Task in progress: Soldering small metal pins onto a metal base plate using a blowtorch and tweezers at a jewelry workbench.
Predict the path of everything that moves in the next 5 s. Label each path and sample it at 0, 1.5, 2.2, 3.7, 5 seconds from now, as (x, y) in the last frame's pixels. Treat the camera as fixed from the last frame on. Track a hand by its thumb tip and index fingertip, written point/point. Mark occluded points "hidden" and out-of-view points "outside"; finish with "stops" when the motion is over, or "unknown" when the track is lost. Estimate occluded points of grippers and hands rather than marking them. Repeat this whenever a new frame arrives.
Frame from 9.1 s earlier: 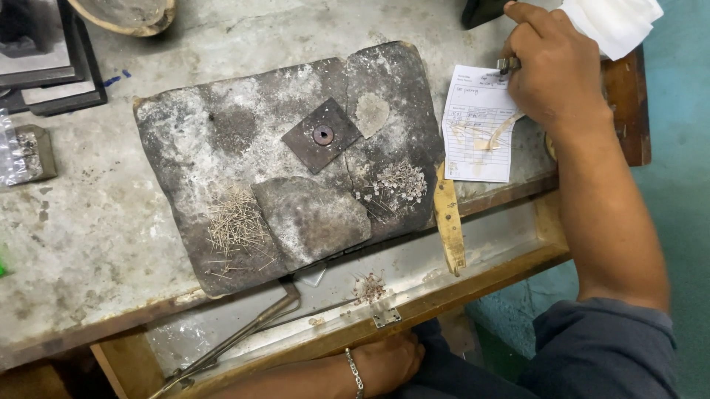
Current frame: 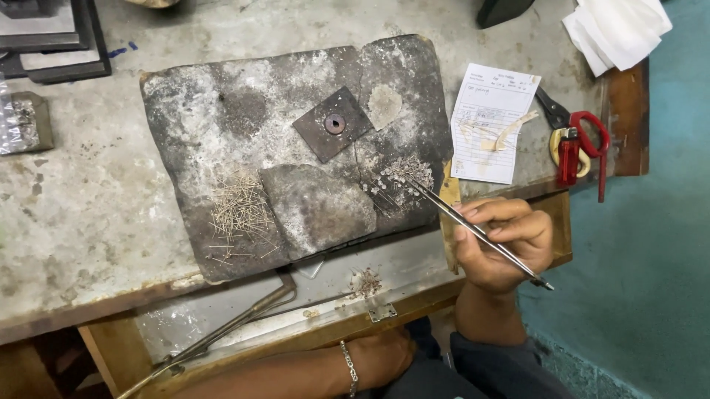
metal tweezers: (479, 234) (464, 229) (458, 233) (456, 246) (457, 235)
right hand: (457, 229)/(495, 235) (445, 224)/(477, 231) (434, 226)/(465, 235) (436, 245)/(471, 261) (436, 228)/(468, 246)

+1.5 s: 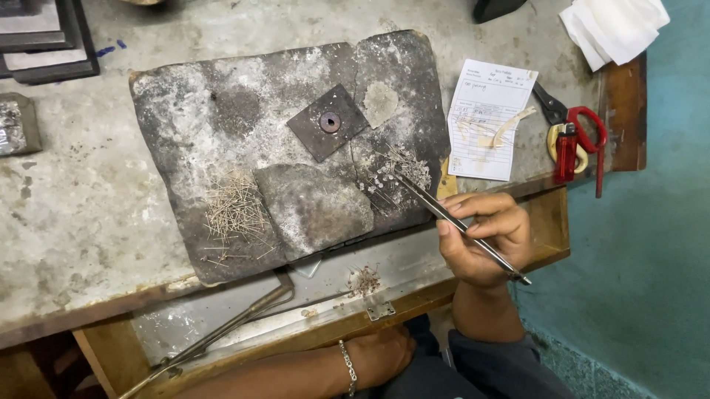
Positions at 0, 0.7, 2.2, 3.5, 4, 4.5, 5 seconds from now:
metal tweezers: (461, 228) (455, 232) (454, 245) (455, 234) (437, 229) (427, 257) (419, 265)
right hand: (442, 223)/(475, 230) (431, 225)/(463, 234) (433, 244)/(469, 260) (433, 228)/(466, 245) (415, 221)/(450, 235) (404, 254)/(440, 264) (395, 262)/(432, 270)

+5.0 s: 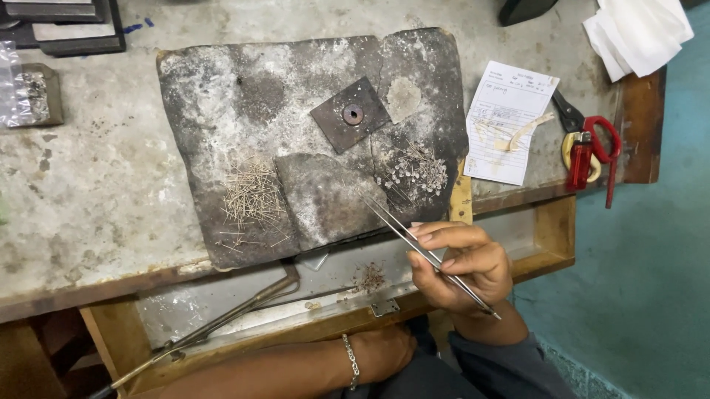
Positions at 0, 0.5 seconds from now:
metal tweezers: (435, 262) (478, 234)
right hand: (410, 258)/(449, 268) (456, 224)/(493, 240)

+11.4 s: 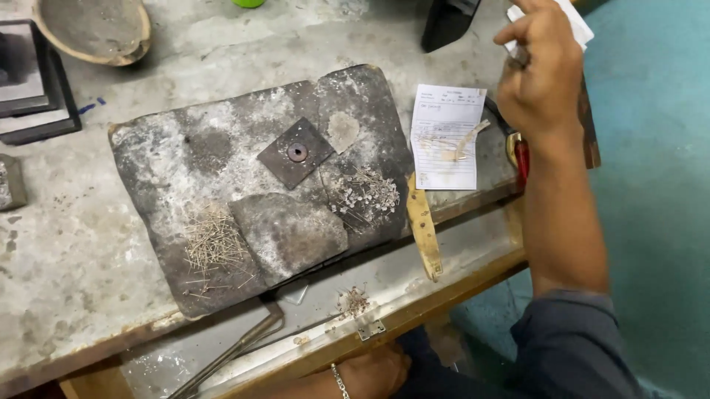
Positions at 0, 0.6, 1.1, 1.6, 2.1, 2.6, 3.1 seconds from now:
metal tweezers: hidden (485, 36) (502, 36) (495, 39) (503, 0) (507, 2) (512, 3)
left hand: (396, 377)/(397, 365) (391, 377)/(397, 367) (394, 376)/(399, 369) (379, 380)/(396, 367) (388, 378)/(399, 368) stops
right hand: (530, 53)/(508, 42) (504, 51)/(482, 27) (520, 50)/(497, 23) (519, 51)/(492, 31) (530, 15)/outside (533, 9)/(522, 10) (534, 17)/(522, 13)

